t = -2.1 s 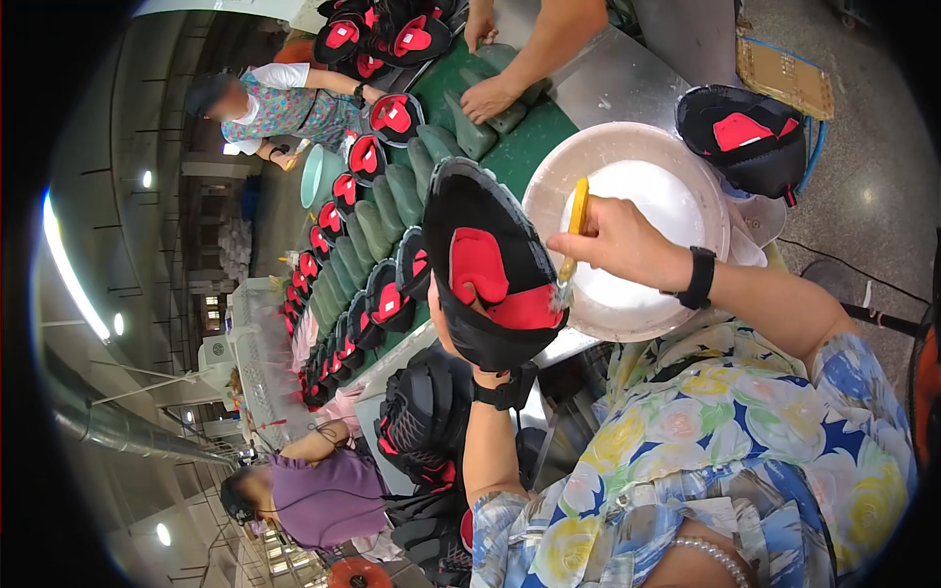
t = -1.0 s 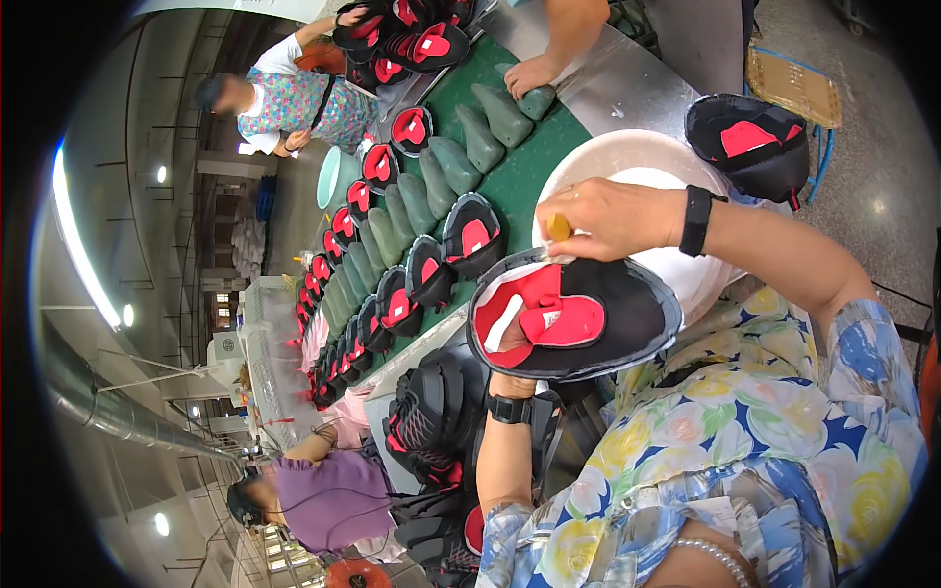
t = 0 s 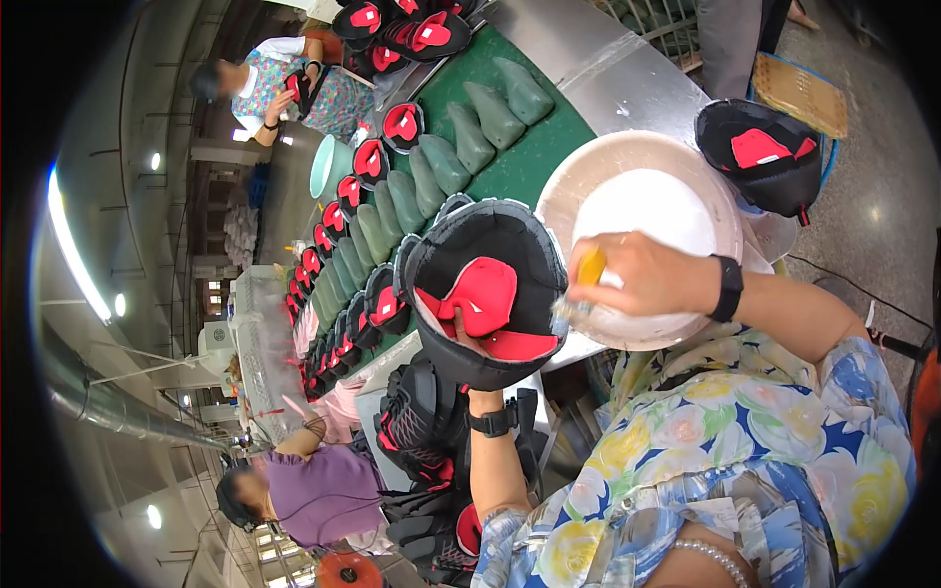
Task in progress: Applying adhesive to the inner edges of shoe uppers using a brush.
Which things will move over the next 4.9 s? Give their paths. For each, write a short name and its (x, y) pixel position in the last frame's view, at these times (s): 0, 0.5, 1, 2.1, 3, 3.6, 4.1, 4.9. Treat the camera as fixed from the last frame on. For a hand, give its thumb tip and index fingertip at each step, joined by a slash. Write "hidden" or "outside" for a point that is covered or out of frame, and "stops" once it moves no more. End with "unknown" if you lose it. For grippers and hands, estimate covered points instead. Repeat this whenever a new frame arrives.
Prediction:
yellow-handled brush: (582, 284) (655, 239) (698, 209) (652, 238) (635, 232) (598, 172) (600, 236) (552, 239)
black shoe upper with red lining: (485, 294) (492, 227) stops
black shoe upper with red lining: hidden (422, 396) (422, 396) (523, 335) (470, 331) (523, 272) (528, 240) (600, 316)
left hand: (458, 311)/(451, 294) (514, 250)/(492, 239) (525, 248)/(505, 231) (557, 293)/(532, 283) (427, 332)/(427, 310) (469, 292)/(470, 270) (490, 271)/(460, 248) (573, 296)/(549, 261)
right hand: (584, 296)/(589, 274) (651, 241)/(657, 229) (693, 204)/(694, 202) (649, 234)/(653, 225) (646, 248)/(641, 235) (590, 187)/(610, 168) (588, 236)/(606, 233) (558, 259)/(560, 235)

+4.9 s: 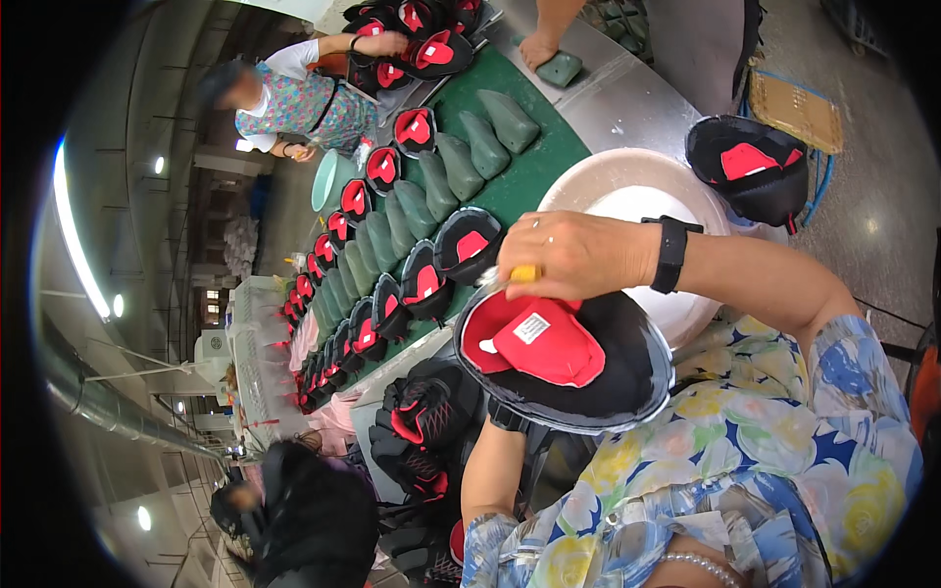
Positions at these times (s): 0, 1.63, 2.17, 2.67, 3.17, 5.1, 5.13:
yellow-handled brush: (515, 275) (689, 246) (690, 208) (688, 249) (691, 237) (617, 250) (618, 249)
black shoe upper with red lining: (566, 353) (555, 205) (515, 205) stops
black shoe upper with red lining: (426, 407) (426, 407) (426, 407) (474, 350) (540, 301) (547, 260) (546, 260)
left hand: (548, 327)/(524, 291) (553, 244)/(541, 229) (419, 359)/(399, 339) (470, 369)/(458, 332) (529, 330)/(526, 306) (505, 275)/(474, 250) (505, 276)/(472, 250)
right hand: (521, 295)/(523, 271) (684, 248)/(686, 239) (687, 198)/(688, 194) (686, 242)/(687, 231) (688, 236)/(689, 226) (606, 245)/(617, 242) (605, 250)/(616, 247)

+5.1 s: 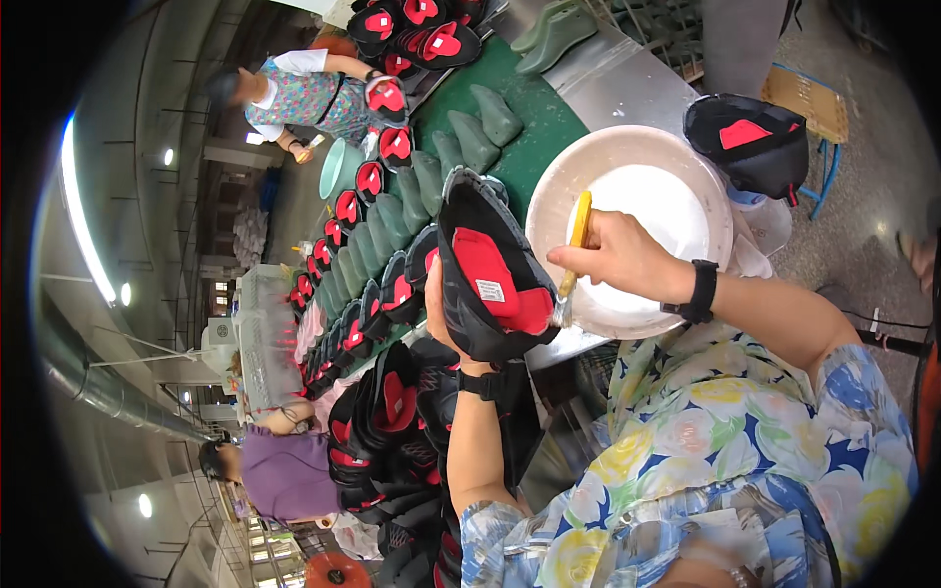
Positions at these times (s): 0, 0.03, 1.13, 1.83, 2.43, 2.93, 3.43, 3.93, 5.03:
yellow-handled brush: (575, 256) (575, 255) (591, 224) (597, 227) (615, 206) (644, 203) (699, 239) (701, 203) (688, 205)
black shoe upper with red lining: (493, 268) (491, 267) hidden hidden hidden (456, 260) (547, 200) (519, 187) (519, 187)
black shoe upper with red lining: hidden hidden hidden hidden hidden (489, 334) (489, 334) (489, 334) (520, 284)
right hand: (560, 251)/(577, 248) (559, 256)/(575, 252) (585, 240)/(592, 217) (599, 245)/(602, 220) (610, 224)/(616, 206) (638, 207)/(643, 195) (696, 234)/(700, 229) (696, 196)/(696, 191) (683, 204)/(688, 199)

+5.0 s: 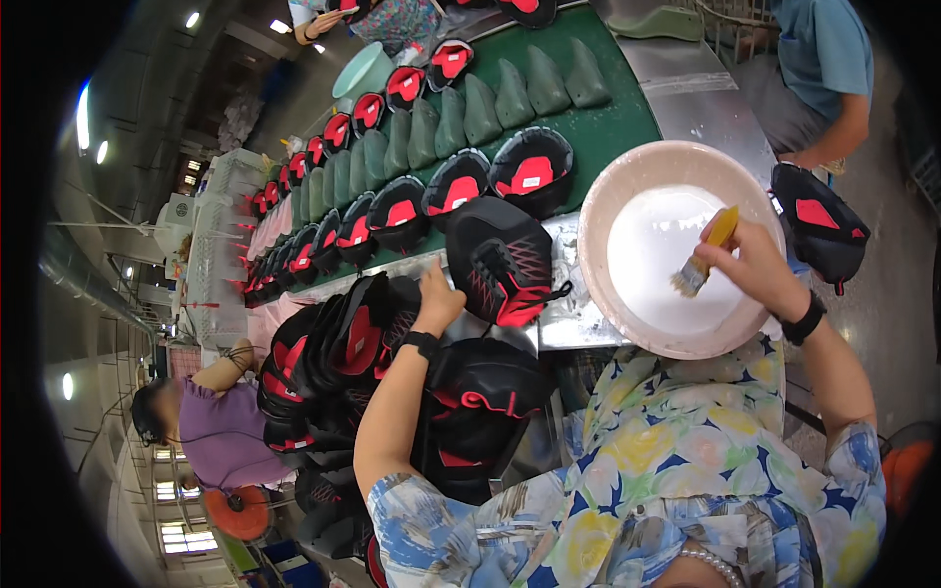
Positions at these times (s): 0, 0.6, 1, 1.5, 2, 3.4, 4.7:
yellow-handled brush: (707, 251) (673, 263) (665, 144) (683, 180) (647, 239) (687, 213) (732, 241)
black shoe upper with red lining: (500, 262) (494, 260) (558, 247) (573, 210) (552, 196) (641, 309) (560, 148)
left hand: (455, 291)/(438, 252) (474, 254)/(487, 228) (461, 196)/(473, 166) (505, 210)/(514, 181) (514, 207)/(517, 179) (565, 247)/(582, 226) (549, 163)/(544, 154)
right hand: (704, 248)/(709, 245) (677, 278)/(677, 263) (662, 157)/(666, 148) (672, 179)/(687, 179) (645, 225)/(650, 236) (682, 229)/(690, 218) (732, 241)/(737, 234)

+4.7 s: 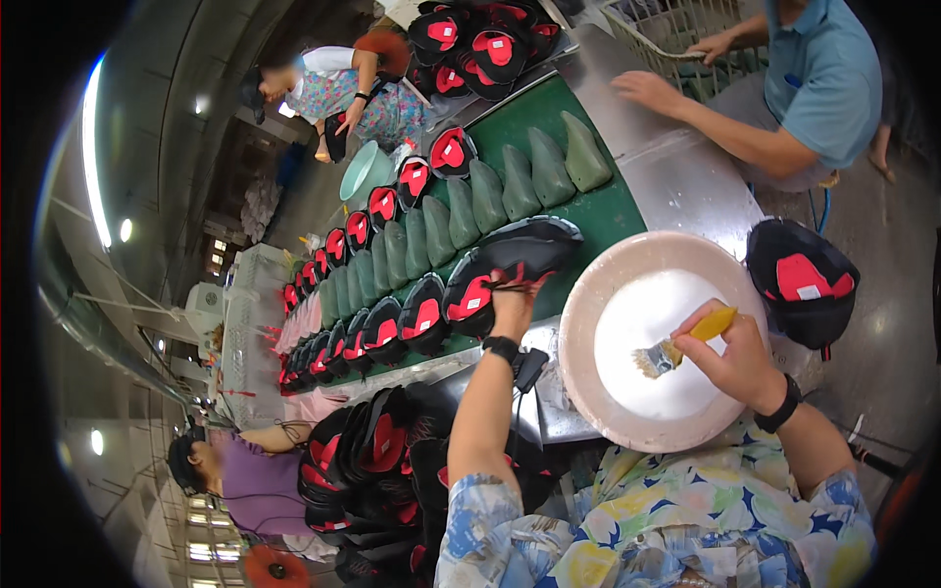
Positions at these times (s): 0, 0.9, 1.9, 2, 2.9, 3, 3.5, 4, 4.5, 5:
yellow-handled brush: (685, 341) (714, 306) (673, 320) (690, 306) (695, 307) (678, 313) (701, 293) (690, 310) (679, 290) (673, 285)
black shoe upper with red lining: (526, 253) (502, 283) stops
black shoe upper with red lining: hidden (524, 399) (561, 372) (561, 368) (566, 371) (566, 371) (483, 387) (490, 394) (484, 377) (482, 371)
left hand: (523, 264)/(520, 254) (537, 436)/(529, 395) (616, 422)/(573, 356) (621, 418)/(597, 372) (510, 418)/(505, 411) (569, 431)/(553, 403) (462, 425)/(470, 406) (508, 409)/(493, 352) (477, 363)/(465, 342) (452, 345)/(442, 315)
right hand: (684, 342)/(691, 331) (709, 300)/(712, 297) (672, 320)/(676, 310) (689, 301)/(692, 298) (694, 302)/(697, 296) (676, 309)/(678, 301) (699, 288)/(702, 285) (688, 307)/(693, 301) (674, 290)/(681, 282) (671, 298)/(676, 283)

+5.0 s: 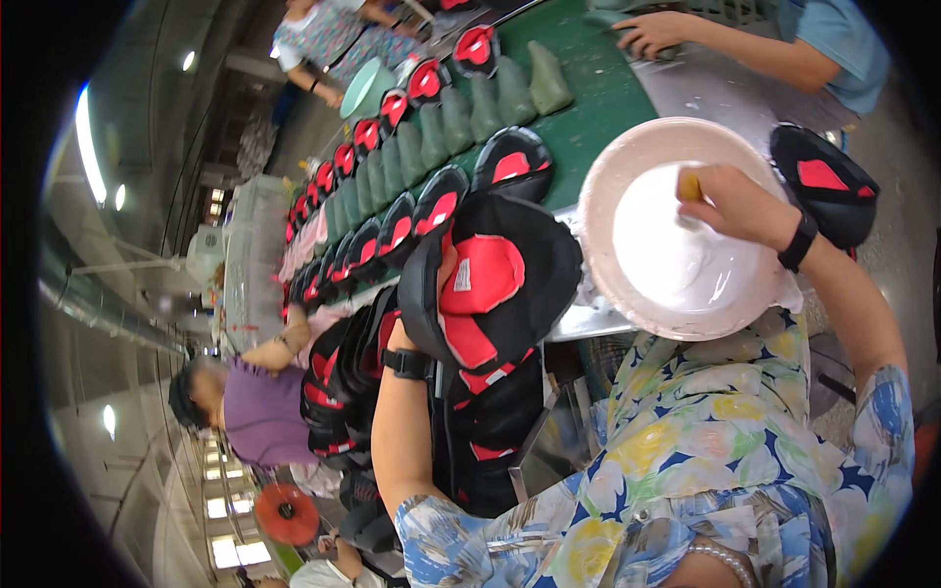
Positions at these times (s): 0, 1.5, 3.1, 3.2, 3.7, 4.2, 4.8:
yellow-handled brush: (688, 198) (654, 196) (696, 157) (692, 164) (565, 277) (677, 249) (733, 244)
black shoe upper with red lining: (490, 279) (562, 288) (512, 216) (504, 217) (542, 226) (475, 206) (557, 156)
left hand: (459, 250)/(450, 221) (536, 248)/(546, 224) (490, 232)/(492, 212) (479, 222)/(487, 208) (513, 220)/(532, 207) (462, 219)/(465, 205) (541, 181)/(519, 162)
right hand: (686, 211)/(691, 197) (647, 216)/(655, 193) (683, 163)/(693, 151) (684, 168)/(694, 156) (585, 259)/(518, 238) (671, 241)/(633, 203) (730, 245)/(726, 193)

